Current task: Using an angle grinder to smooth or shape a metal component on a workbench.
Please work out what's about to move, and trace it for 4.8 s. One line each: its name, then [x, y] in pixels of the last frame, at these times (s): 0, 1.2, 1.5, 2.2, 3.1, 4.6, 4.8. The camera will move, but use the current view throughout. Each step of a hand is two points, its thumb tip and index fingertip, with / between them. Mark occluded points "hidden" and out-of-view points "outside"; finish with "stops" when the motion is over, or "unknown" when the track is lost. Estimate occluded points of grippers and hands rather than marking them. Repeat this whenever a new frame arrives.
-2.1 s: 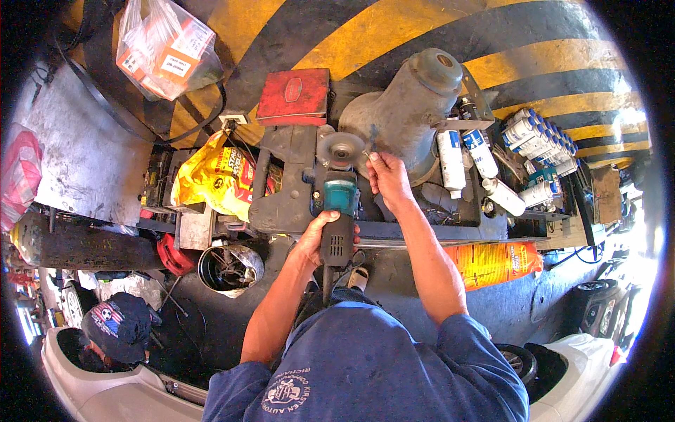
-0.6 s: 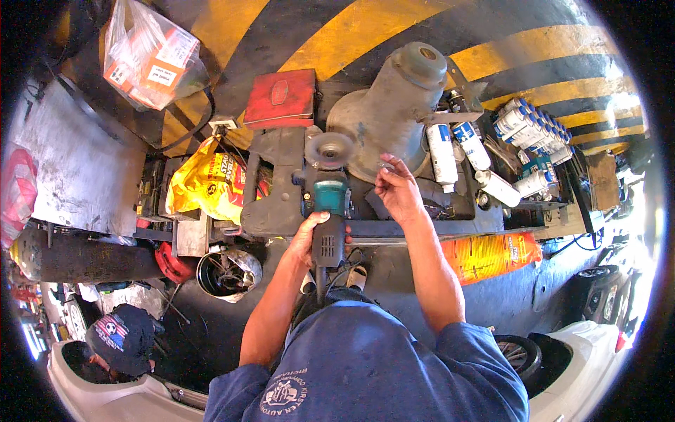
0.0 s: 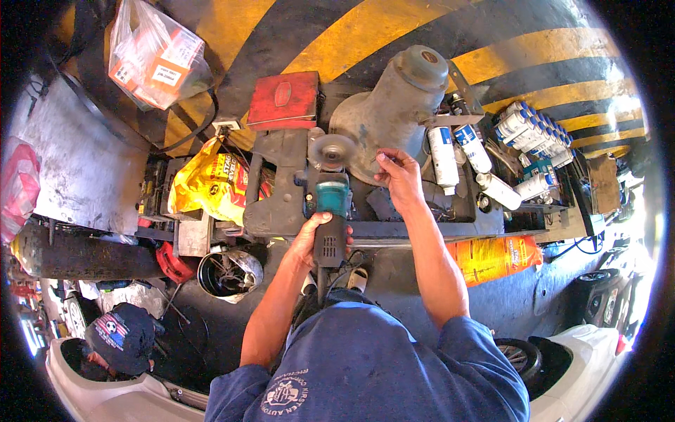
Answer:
small metal bolts: [380, 157] [360, 154] [359, 155] [369, 158] [357, 152] stops
right hand: [381, 156]/[379, 152] [360, 158]/[363, 156] [360, 159]/[363, 157] [377, 160]/[375, 158] [359, 157]/[361, 156] [369, 158]/[369, 153] [362, 159]/[362, 153]

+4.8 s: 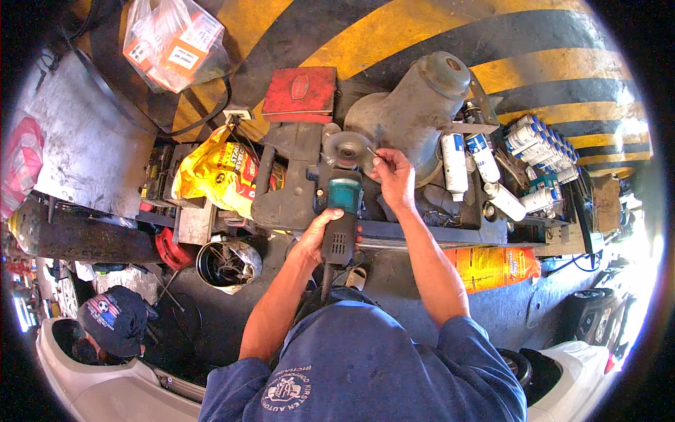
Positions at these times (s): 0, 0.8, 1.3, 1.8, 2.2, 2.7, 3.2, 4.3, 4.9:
right hand: [377, 159]/[377, 153] [390, 164]/[387, 161] [383, 156]/[381, 153] [379, 158]/[377, 155] [391, 163]/[388, 158] [379, 161]/[378, 155] stops

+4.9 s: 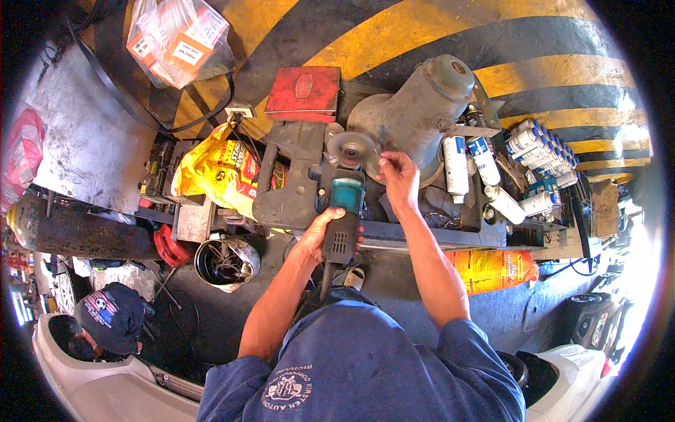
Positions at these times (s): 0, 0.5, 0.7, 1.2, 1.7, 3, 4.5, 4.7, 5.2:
teal and black angle grinder: [347, 195] [347, 195] [347, 196] [347, 195] [346, 195] [339, 196] [348, 181] [349, 178] [329, 169]
left hand: [341, 210]/[357, 216] [341, 210]/[358, 215] [341, 209]/[358, 214] [341, 209]/[358, 215] [341, 209]/[358, 214] [334, 208]/[352, 214] [350, 196]/[351, 196] [355, 192]/[359, 193] [347, 192]/[311, 178]
right hand: [383, 159]/[382, 157] [390, 157]/[388, 153] [390, 157]/[389, 152] [383, 157]/[381, 153] [386, 167]/[386, 164] [401, 228]/[395, 222] [354, 228]/[353, 240] [356, 226]/[358, 230] [381, 246]/[382, 251]

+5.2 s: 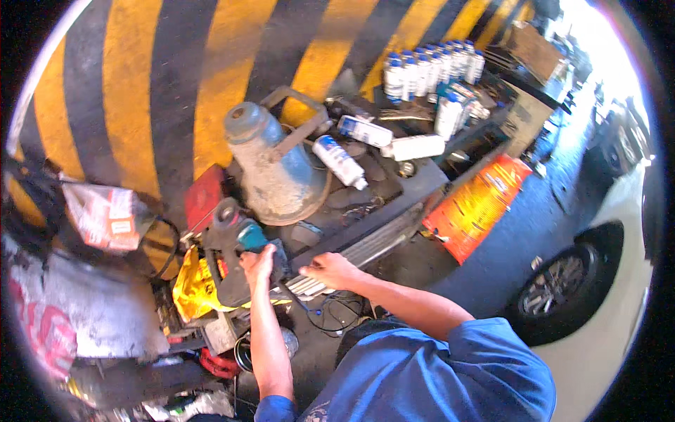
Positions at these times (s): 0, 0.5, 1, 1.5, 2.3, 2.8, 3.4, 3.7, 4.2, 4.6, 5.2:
teal and black angle grinder: [252, 239] [274, 239] hidden hidden hidden hidden hidden hidden hidden hidden hidden
small metal bolts: hidden [474, 268] [558, 255] [591, 204] [598, 135] [593, 119] [594, 105] [595, 97] [595, 86] stops
left hand: [272, 248]/[247, 254] [278, 262]/[254, 254] [551, 246]/[551, 238] [592, 204]/[589, 203] [597, 132]/[597, 136] [593, 118]/[593, 120] [594, 103]/[594, 105] [587, 94]/[587, 95] [594, 85]/[594, 86] stops
right hand: [307, 272]/[320, 274] [490, 261]/[474, 259] [560, 256]/[555, 249] [595, 205]/[591, 201] [606, 143]/[604, 142] [601, 132]/[600, 132] [604, 111]/[603, 111] [598, 98]/[598, 98] [600, 101]/[599, 101] [600, 88]/[599, 88] [602, 89]/[602, 90]

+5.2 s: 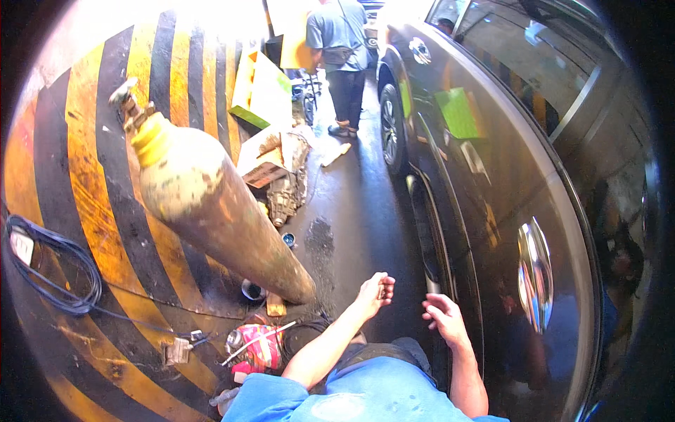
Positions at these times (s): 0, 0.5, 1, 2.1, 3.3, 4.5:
left hand: [385, 275]/[390, 284] [317, 255]/[318, 258] [313, 200]/[314, 202] [302, 125]/[304, 126] [309, 108]/[310, 109] [321, 109]/[322, 109]
right hand: [428, 311]/[428, 300] [415, 278]/[416, 281] [379, 136]/[379, 137] [358, 102]/[359, 105] [372, 93]/[369, 99] [366, 83]/[368, 86]

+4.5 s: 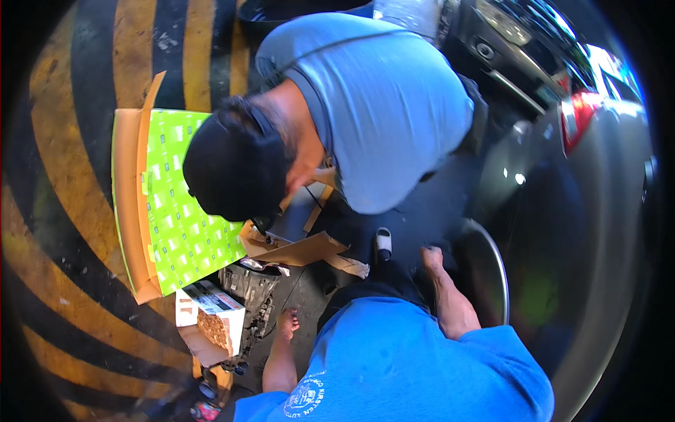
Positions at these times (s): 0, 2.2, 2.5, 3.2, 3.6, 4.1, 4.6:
green Valeo cardboard box: [179, 200] [179, 200] [179, 200] [179, 200] [179, 200] [179, 200] [204, 186]
right hand: [424, 249]/[425, 251] [461, 131]/[461, 131] [459, 108]/[458, 114] [460, 95]/[460, 98] [441, 73]/[444, 77] outside/[332, 2] [164, 78]/[179, 96]

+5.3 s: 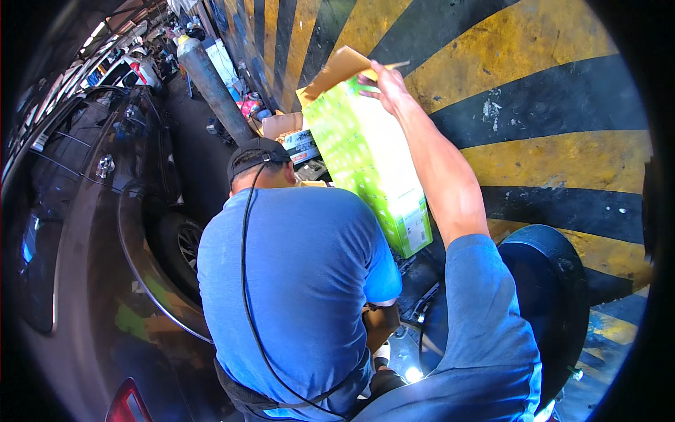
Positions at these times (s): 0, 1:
left hand: outside [356, 414]/[389, 378]

